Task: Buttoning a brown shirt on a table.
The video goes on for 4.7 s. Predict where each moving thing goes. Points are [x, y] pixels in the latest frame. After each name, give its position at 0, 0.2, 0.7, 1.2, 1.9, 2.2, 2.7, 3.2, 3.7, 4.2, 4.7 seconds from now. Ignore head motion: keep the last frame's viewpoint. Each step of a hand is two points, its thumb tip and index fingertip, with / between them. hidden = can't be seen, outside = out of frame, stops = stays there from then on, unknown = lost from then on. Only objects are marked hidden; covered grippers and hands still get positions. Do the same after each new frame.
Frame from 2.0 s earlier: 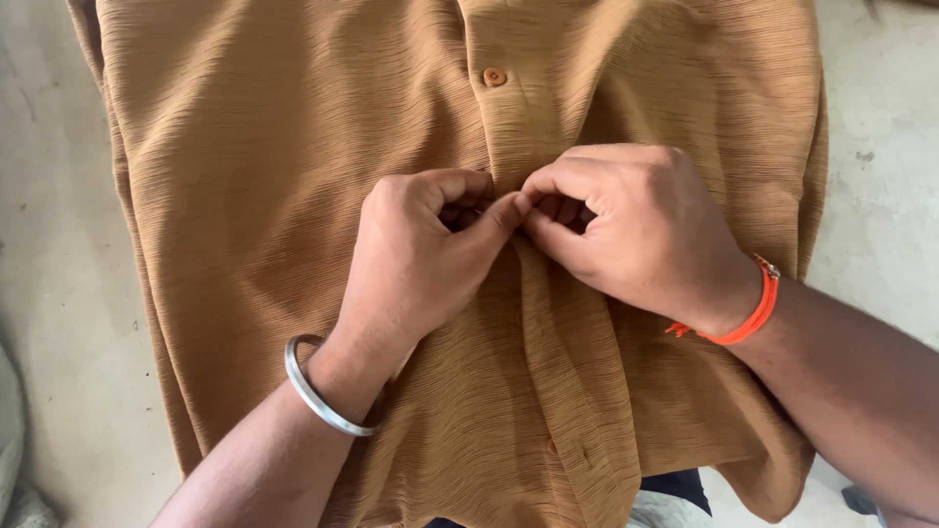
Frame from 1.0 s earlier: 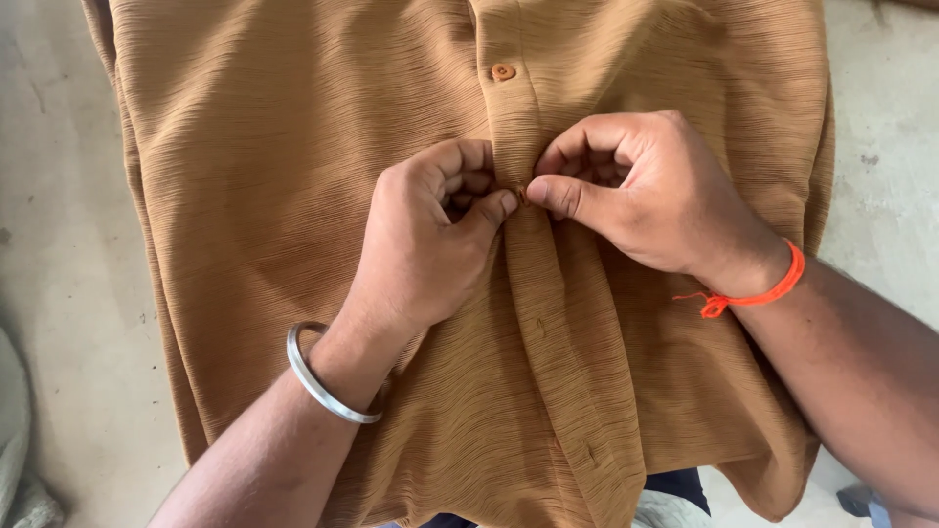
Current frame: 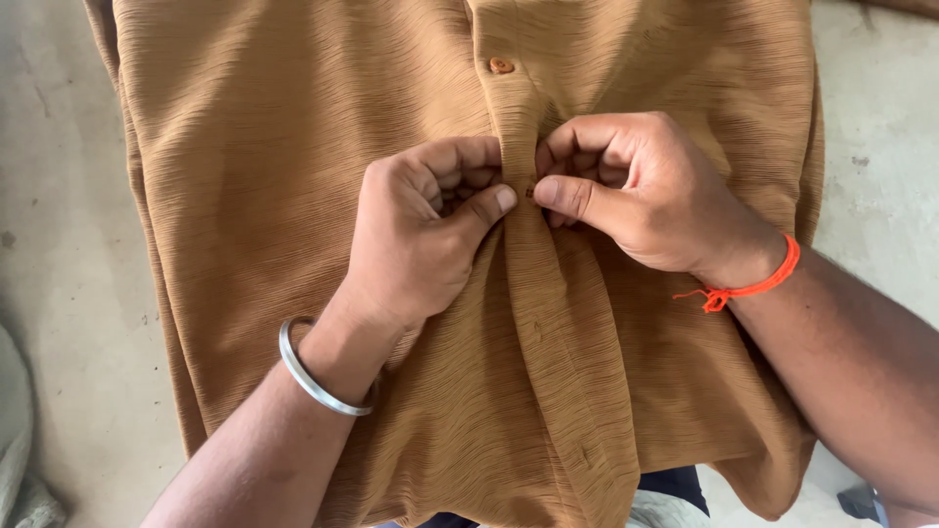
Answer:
brown button-up shirt: [499, 132] [501, 141] [509, 137] [511, 141] [512, 140] [514, 142] [514, 138] [512, 133] [512, 140] [514, 148] [511, 150]
left hand: [511, 190]/[518, 158] [507, 184]/[488, 131] [512, 199]/[535, 168] [501, 196]/[515, 184] [501, 188]/[514, 182] [504, 201]/[516, 191] [505, 188]/[517, 176] [486, 192]/[503, 166] [510, 209]/[509, 183] [510, 226]/[513, 206] [521, 235]/[503, 222]
right hand: [540, 193]/[537, 184] [527, 192]/[549, 155] [532, 210]/[540, 178] [530, 215]/[541, 190] [529, 216]/[539, 183] [533, 218]/[543, 198] [532, 213]/[544, 192] [528, 219]/[532, 164] [537, 220]/[541, 194] [541, 227]/[546, 207] [544, 230]/[540, 208]

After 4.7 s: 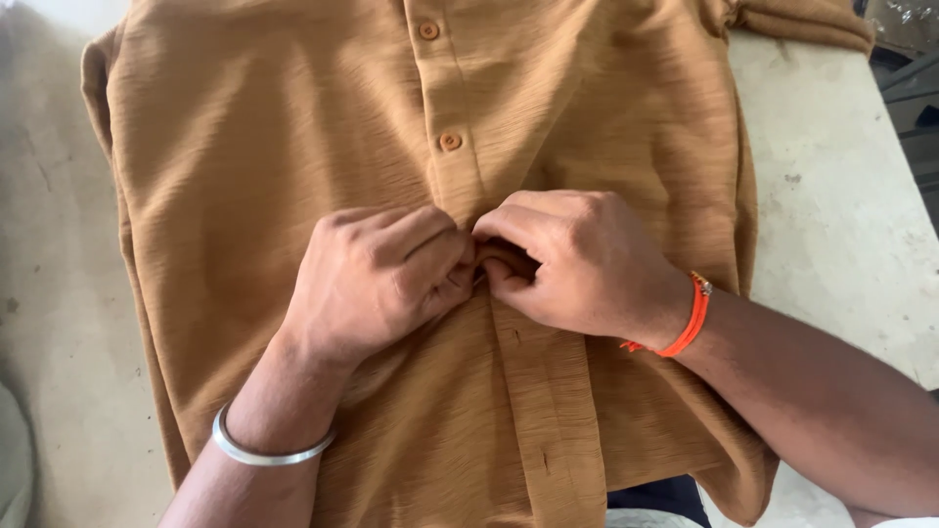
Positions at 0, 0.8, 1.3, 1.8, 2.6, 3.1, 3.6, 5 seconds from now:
brown button-up shirt: [455, 186] [453, 182] [443, 183] [445, 189] [458, 189] [451, 172] [434, 106] [414, 192]
left hand: [470, 263]/[452, 252] [460, 251]/[462, 241] [439, 243]/[448, 219] [466, 240]/[453, 236] [442, 224]/[452, 213] [399, 216]/[363, 116] [359, 106]/[330, 28] outside/[435, 457]
right hand: [490, 258]/[484, 238] [487, 251]/[485, 228] [484, 241]/[493, 229] [487, 244]/[505, 242] [485, 230]/[482, 211] [530, 196]/[550, 98] [525, 92]/[515, 14] [631, 473]/[614, 438]

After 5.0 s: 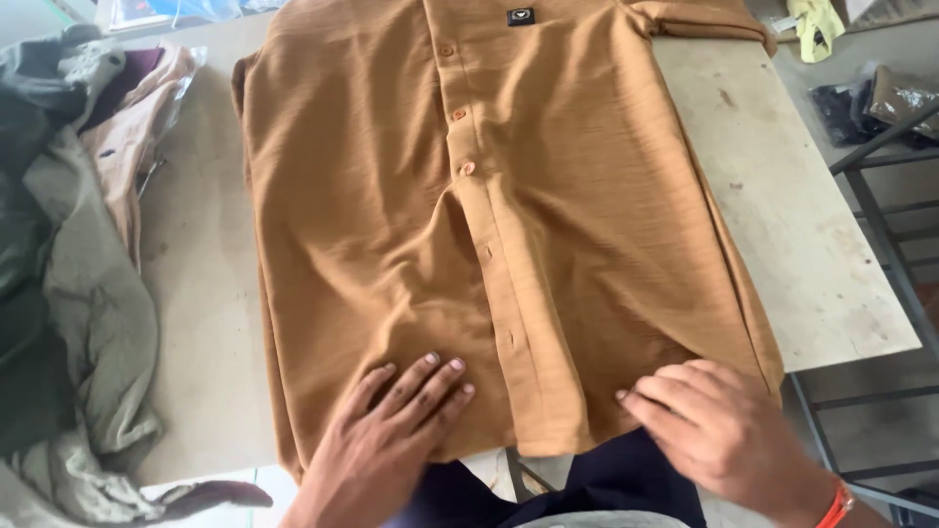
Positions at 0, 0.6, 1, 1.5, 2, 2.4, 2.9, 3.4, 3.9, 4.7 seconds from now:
brown button-up shirt: [477, 169] [505, 195] [507, 202] [513, 192] [499, 185] stops
left hand: [450, 469]/[469, 386] [464, 503]/[466, 427] [512, 281]/[504, 277] [510, 269]/[511, 255] [491, 267]/[500, 258] [499, 271]/[502, 256] [507, 265]/[502, 258] [514, 264]/[495, 270] [503, 257]/[494, 265] [504, 245]/[497, 257]
right hand: [644, 432]/[629, 394] [688, 466]/[679, 406] [568, 402]/[611, 365] [586, 390]/[603, 367] [520, 271]/[547, 264] [515, 255]/[534, 252] [540, 255]/[543, 258] [536, 254]/[542, 257] [531, 249]/[540, 239] [525, 251]/[524, 252]

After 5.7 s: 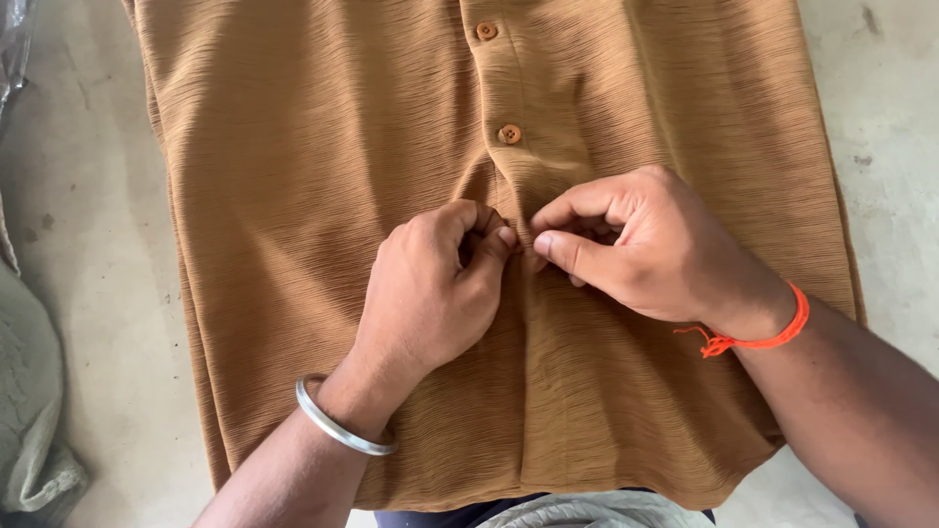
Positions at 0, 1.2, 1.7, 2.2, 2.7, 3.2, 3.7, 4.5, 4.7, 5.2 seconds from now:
brown button-up shirt: [499, 153] [499, 150] [492, 138] [492, 135] [493, 145] [502, 146] [495, 146] [492, 151] [487, 152] [467, 110]
left hand: [504, 233]/[496, 247] [512, 254]/[512, 242] [504, 242]/[471, 196] [500, 239]/[472, 201] [496, 241]/[487, 219] [498, 235]/[511, 229] [498, 239]/[505, 224] [486, 222]/[495, 205] [472, 230]/[473, 203] [405, 152]/[359, 62]
right hand: [545, 243]/[537, 243] [534, 259]/[533, 244] [526, 258]/[524, 222] [516, 279]/[498, 226] [512, 262]/[508, 227] [515, 254]/[511, 211] [534, 253]/[515, 221] [531, 244]/[528, 220] [533, 247]/[537, 224] [535, 155]/[555, 62]

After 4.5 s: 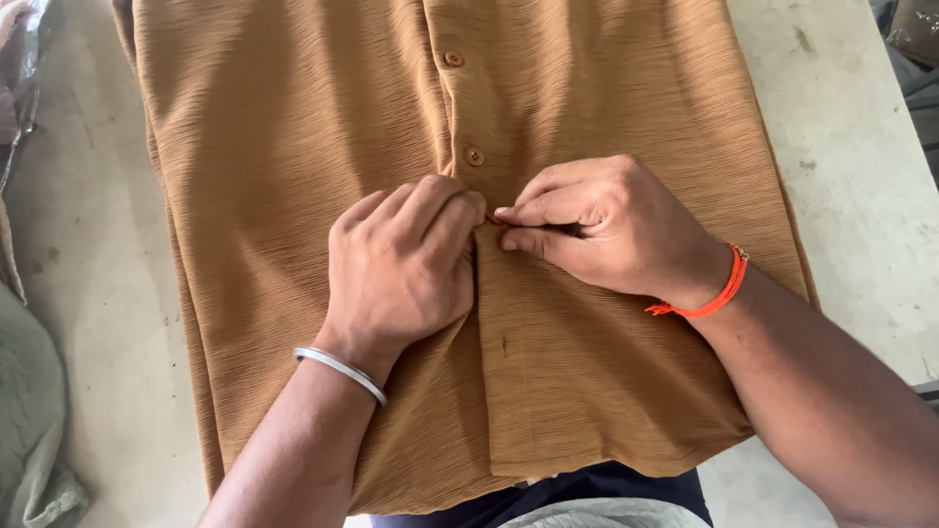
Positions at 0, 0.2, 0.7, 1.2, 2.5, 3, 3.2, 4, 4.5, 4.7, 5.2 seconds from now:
brown button-up shirt: [468, 158] [464, 160] [446, 125] [406, 47] [484, 172] [500, 183] [498, 187] [497, 191] [486, 184] stops
left hand: [465, 225]/[473, 208] [453, 234]/[453, 208] [389, 165]/[343, 83] [354, 86]/[312, 1] [497, 441]/[501, 397] [509, 414]/[509, 378] [495, 408]/[503, 362] [527, 381]/[523, 362] [526, 378]/[514, 384] stops
right hand: [508, 243]/[505, 222] [511, 248]/[514, 226] [512, 165]/[528, 80] [480, 46]/outside [586, 416]/[574, 378] [572, 480]/[580, 425] [517, 451]/[542, 368] [543, 369]/[553, 351] [557, 377]/[562, 354] [560, 379]/[563, 362] [552, 387]/[553, 371]

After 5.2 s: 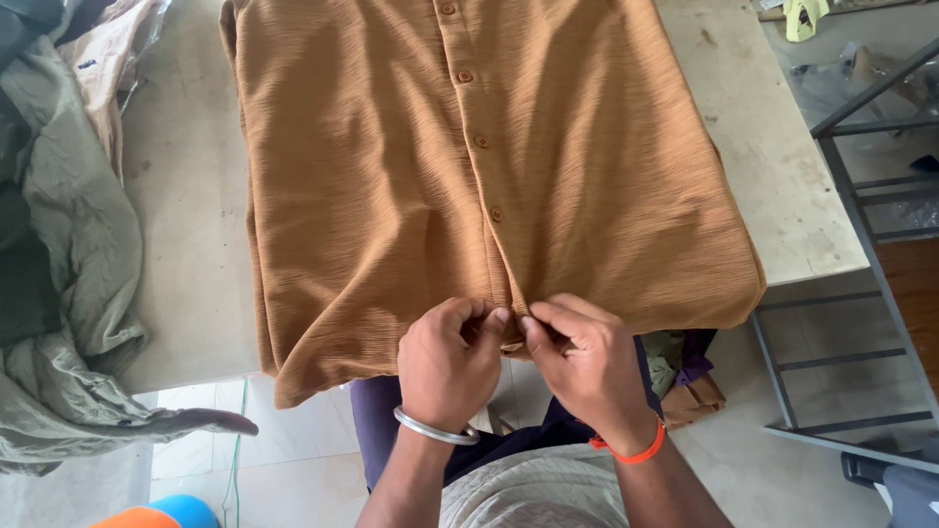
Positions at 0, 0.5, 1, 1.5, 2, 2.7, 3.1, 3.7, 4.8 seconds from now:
brown button-up shirt: [481, 139] [481, 141] [481, 140] [485, 141] [486, 144] [491, 145] [484, 184] [501, 274] [501, 227]
left hand: [504, 308]/[494, 319] [503, 307]/[495, 318] [497, 310]/[497, 319] [507, 317]/[499, 318] [497, 323]/[494, 324] [405, 362]/[357, 303] [305, 420]/[316, 400] [282, 411]/[239, 407] [259, 369]/[271, 351]
right hand: [527, 320]/[530, 308] [525, 327]/[525, 314] [527, 333]/[518, 313] [519, 329]/[519, 314] [516, 337]/[519, 321] [596, 358]/[616, 287] [678, 390]/[654, 354] [652, 459]/[628, 428] [592, 266]/[591, 241]

